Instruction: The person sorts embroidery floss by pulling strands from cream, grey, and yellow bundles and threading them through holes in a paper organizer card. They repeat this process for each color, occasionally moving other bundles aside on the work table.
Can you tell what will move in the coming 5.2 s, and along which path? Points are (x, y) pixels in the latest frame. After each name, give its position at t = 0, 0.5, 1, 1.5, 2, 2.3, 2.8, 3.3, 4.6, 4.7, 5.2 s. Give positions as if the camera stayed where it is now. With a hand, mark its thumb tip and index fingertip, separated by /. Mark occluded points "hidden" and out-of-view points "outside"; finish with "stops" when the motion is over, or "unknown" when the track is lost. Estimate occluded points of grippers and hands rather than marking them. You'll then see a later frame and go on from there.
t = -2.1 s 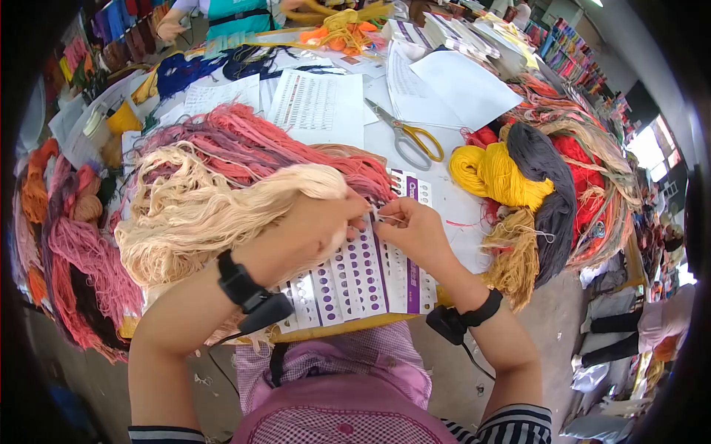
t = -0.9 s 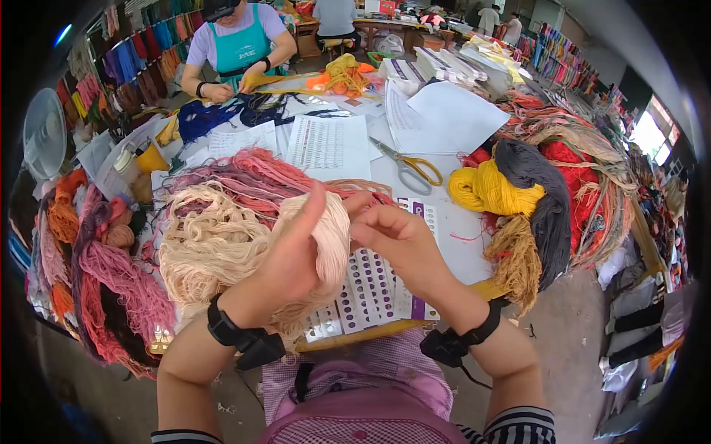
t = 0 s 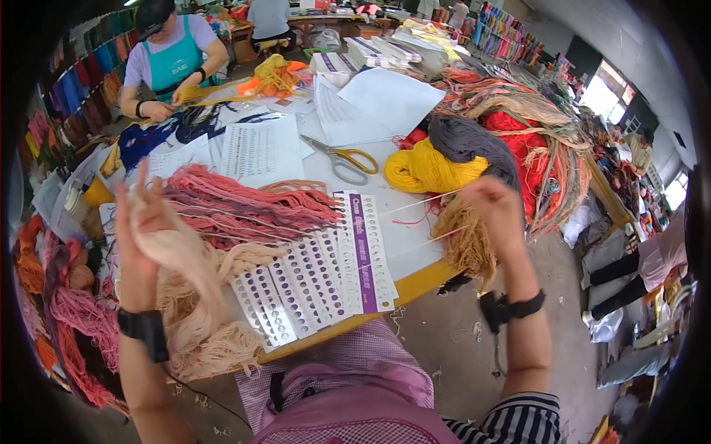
cream floss bundle: (194, 272) (246, 237) (241, 243) (226, 249) (241, 241) (232, 271) (214, 251) (226, 236) (255, 234) stops
left hand: (121, 181)/(148, 160) (326, 218)/(329, 229) (324, 227)/(330, 242) (331, 228)/(331, 230) (332, 235)/(340, 244) (246, 196)/(248, 199) (201, 189)/(228, 180) (259, 195)/(282, 183) (338, 227)/(342, 233) (338, 227)/(341, 232) (343, 223)/(344, 223)
right hand: (468, 193)/(466, 193) (372, 237)/(370, 237) (347, 230)/(347, 234) (340, 242)/(343, 231) (336, 250)/(346, 219) (338, 250)/(346, 222) (283, 225)/(286, 222) (282, 235)/(279, 233) (360, 231)/(359, 230) (357, 234)/(357, 230) (339, 245)/(354, 230)

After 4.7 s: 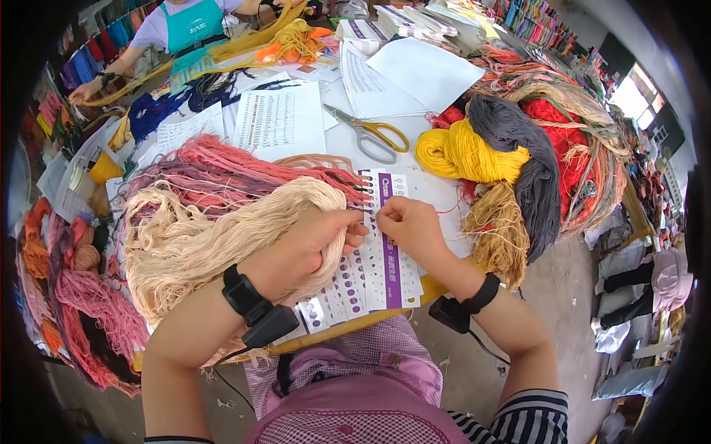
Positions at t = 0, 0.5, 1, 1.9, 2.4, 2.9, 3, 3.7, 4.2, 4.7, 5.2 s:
cream floss bundle: (267, 216) (274, 217) (284, 218) (203, 242) (457, 326) (494, 277) (483, 287) (459, 269) (435, 252) (496, 119) (481, 62)
left hand: (361, 214)/(364, 219) (367, 210)/(368, 209) (378, 234)/(378, 227) unknown
right hand: (382, 221)/(382, 217) (361, 235)/(379, 217) (368, 233)/(381, 198) outside/(104, 442) outside (506, 441)/outside (507, 380)/(398, 375) (463, 282)/(448, 262) (468, 308)/(466, 260) outside (532, 34)/(526, 39)

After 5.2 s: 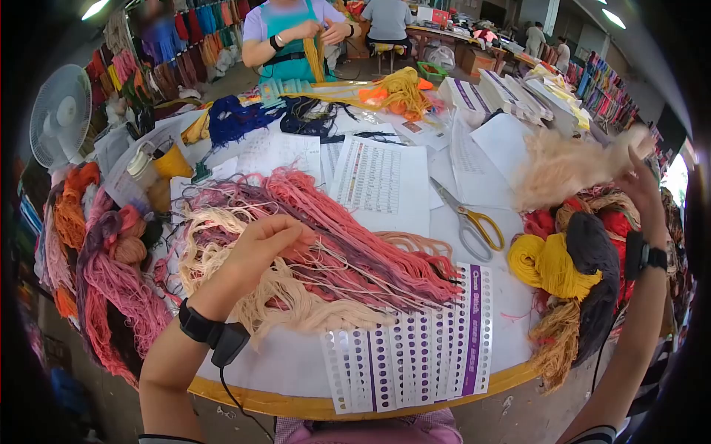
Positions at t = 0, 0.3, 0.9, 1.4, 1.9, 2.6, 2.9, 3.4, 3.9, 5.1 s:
cream floss bundle: (578, 164) (554, 182) stops
dark grey floss bundle: (594, 261) (594, 261) (594, 266) (639, 266) (629, 360) (251, 380) (123, 340) (299, 397) (305, 369) (120, 409)
left hand: (301, 228)/(310, 233) (301, 229)/(310, 234) (282, 243)/(291, 245) (272, 279)/(284, 282) outside/(603, 409) unknown
right hand: (630, 150)/(622, 151) (613, 202)/(611, 198) (613, 234)/(613, 220) (687, 257)/(681, 242) unknown

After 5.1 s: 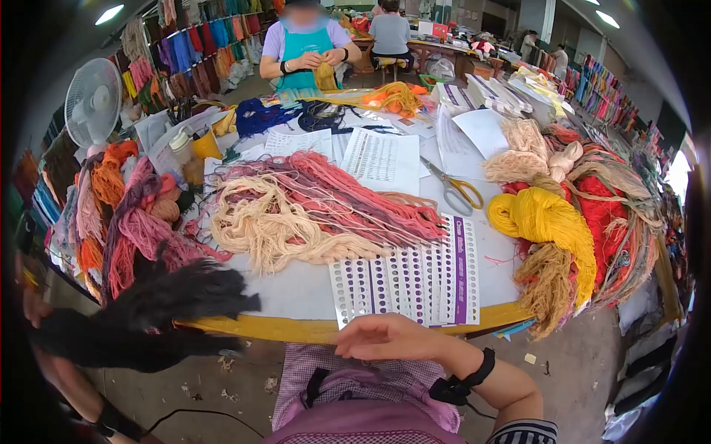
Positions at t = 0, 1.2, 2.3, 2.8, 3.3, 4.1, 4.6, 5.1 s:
dark grey floss bundle: (133, 322) (321, 272) (304, 289) (247, 310) (180, 300) (281, 293) (286, 295) (280, 287)
dark grey floss strand: hidden hidden (345, 278) (387, 322) (560, 354) (396, 292) (398, 300) (326, 257)
right hand: (356, 355)/(336, 341) (373, 278)/(366, 275) (367, 285)/(361, 284) (465, 319)/(466, 317) (626, 288)/(623, 294) (340, 262)/(343, 259) (334, 271)/(341, 258) (327, 277)/(336, 250)

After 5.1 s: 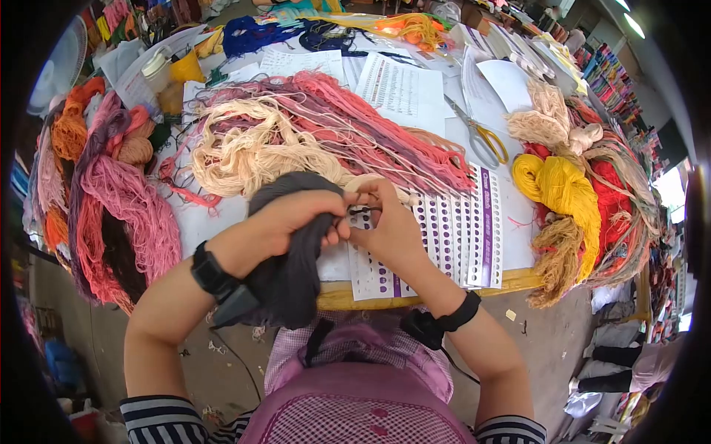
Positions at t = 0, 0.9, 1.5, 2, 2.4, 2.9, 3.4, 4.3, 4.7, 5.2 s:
dark grey floss bundle: (291, 244) (187, 232) (297, 258) (291, 255) (294, 256) (293, 264) (194, 276) (299, 252) (310, 246) (308, 242)
dark grey floss strand: (361, 209) (269, 167) stops
dark grey floss strand: hidden hidden hidden (368, 252) (366, 255) (369, 256) (452, 308) (471, 263) (476, 269) (464, 261)
left hand: (341, 207)/(347, 217) (174, 101)/(169, 112) (320, 184)/(372, 199) (361, 243)/(374, 236) (361, 239)/(378, 236) (348, 236)/(366, 234) (123, 188)/(131, 180) (360, 206)/(361, 213) (370, 207)/(369, 216) (369, 215)/(378, 214)
right hand: (351, 230)/(362, 195) (353, 232)/(367, 183) (359, 239)/(348, 238) (384, 256)/(373, 254) (384, 255)/(376, 254) (391, 254)/(386, 256) (587, 272)/(586, 271) (381, 212)/(382, 209) (373, 224)/(380, 206) (370, 230)/(386, 199)

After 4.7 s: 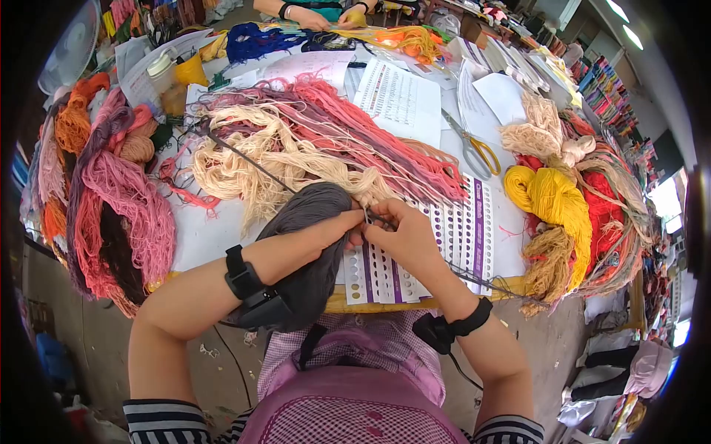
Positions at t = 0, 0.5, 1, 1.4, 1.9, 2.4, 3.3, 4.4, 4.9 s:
dark grey floss bundle: (306, 250) (304, 245) (190, 225) (267, 248) (337, 261) (324, 259) (237, 239) (304, 244) (305, 240)
dark grey floss strand: (467, 274) (455, 266) (288, 169) (287, 167) stops
dark grey floss strand: hidden hidden hidden hidden (398, 252) (393, 249) (564, 245) (465, 258) (463, 258)
left hand: (365, 214)/(364, 222) (364, 220)/(373, 221) (193, 106)/(196, 110) (292, 142)/(335, 162) (384, 199)/(415, 220) (390, 227)/(404, 231) (292, 165)/(303, 169) (360, 201)/(361, 208) (365, 212)/(361, 217)
right hand: (368, 230)/(374, 213) (364, 236)/(380, 206) (364, 240)/(376, 203) (364, 234)/(362, 228) (409, 251)/(404, 249) (403, 253)/(396, 243) (567, 225)/(564, 223) (386, 228)/(393, 217) (381, 238)/(396, 212)

